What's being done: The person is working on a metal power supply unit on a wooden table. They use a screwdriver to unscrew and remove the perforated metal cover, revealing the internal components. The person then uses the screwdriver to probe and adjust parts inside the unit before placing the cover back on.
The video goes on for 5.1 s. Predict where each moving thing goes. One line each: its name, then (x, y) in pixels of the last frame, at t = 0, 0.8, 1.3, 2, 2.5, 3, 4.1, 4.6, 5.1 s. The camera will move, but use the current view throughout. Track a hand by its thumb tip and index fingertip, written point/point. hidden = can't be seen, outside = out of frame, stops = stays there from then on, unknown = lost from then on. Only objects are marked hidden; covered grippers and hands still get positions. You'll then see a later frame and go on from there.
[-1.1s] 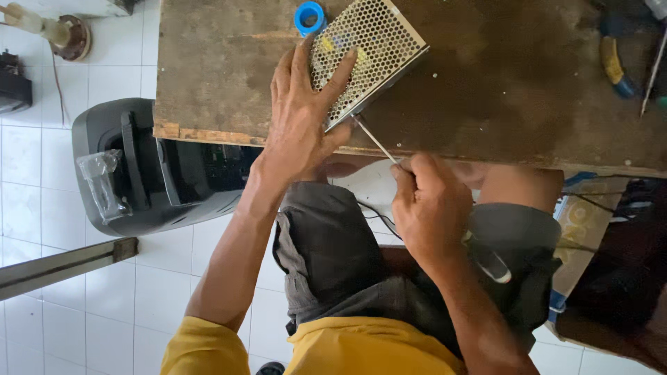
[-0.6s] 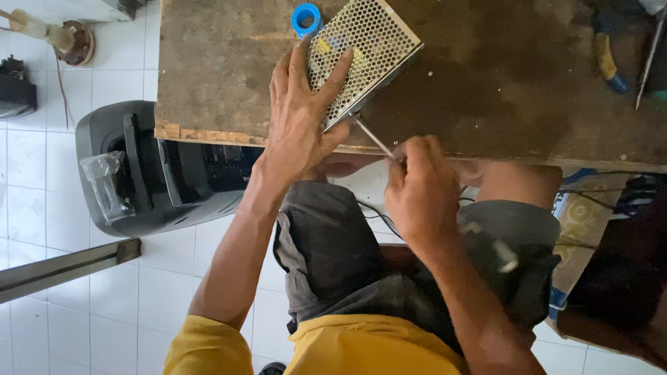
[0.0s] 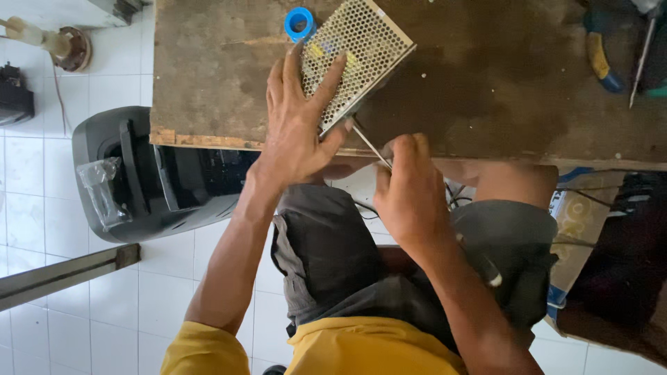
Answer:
long screwdriver with dark handle: (426, 203) (436, 197) (480, 221) (453, 220) (410, 219) (413, 218) (415, 217) (413, 218) (433, 210)
left hand: (351, 119)/(341, 58) (346, 121)/(344, 63) (334, 119)/(321, 53) (330, 114)/(321, 44) (339, 124)/(336, 63) (340, 127)/(342, 65) (339, 128)/(341, 66) (340, 129)/(342, 67) (350, 124)/(345, 67)
right hand: (381, 169)/(391, 156) (378, 150)/(387, 161) (478, 194)/(471, 189) (453, 263)/(470, 243) (426, 253)/(427, 232) (430, 252)/(429, 234) (433, 252)/(431, 234) (435, 251)/(428, 238) (440, 235)/(469, 230)

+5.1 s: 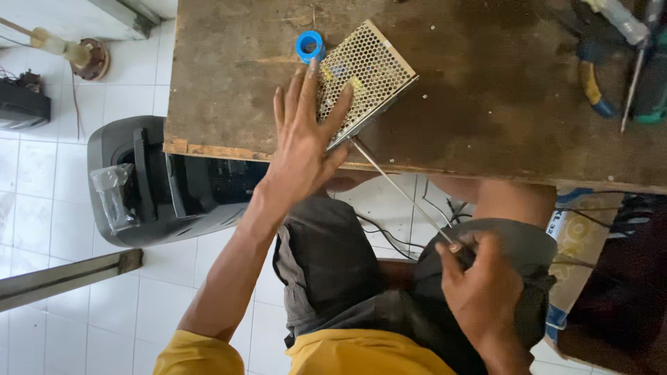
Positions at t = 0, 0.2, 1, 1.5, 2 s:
left hand: (354, 139)/(351, 86) (341, 139)/(361, 111) (352, 141)/(352, 139) (351, 141)/(352, 139) (357, 141)/(351, 141)
right hand: (439, 248)/(468, 245) (452, 249)/(464, 224) (437, 208)/(446, 213) (420, 203)/(434, 200) (418, 201)/(419, 200)

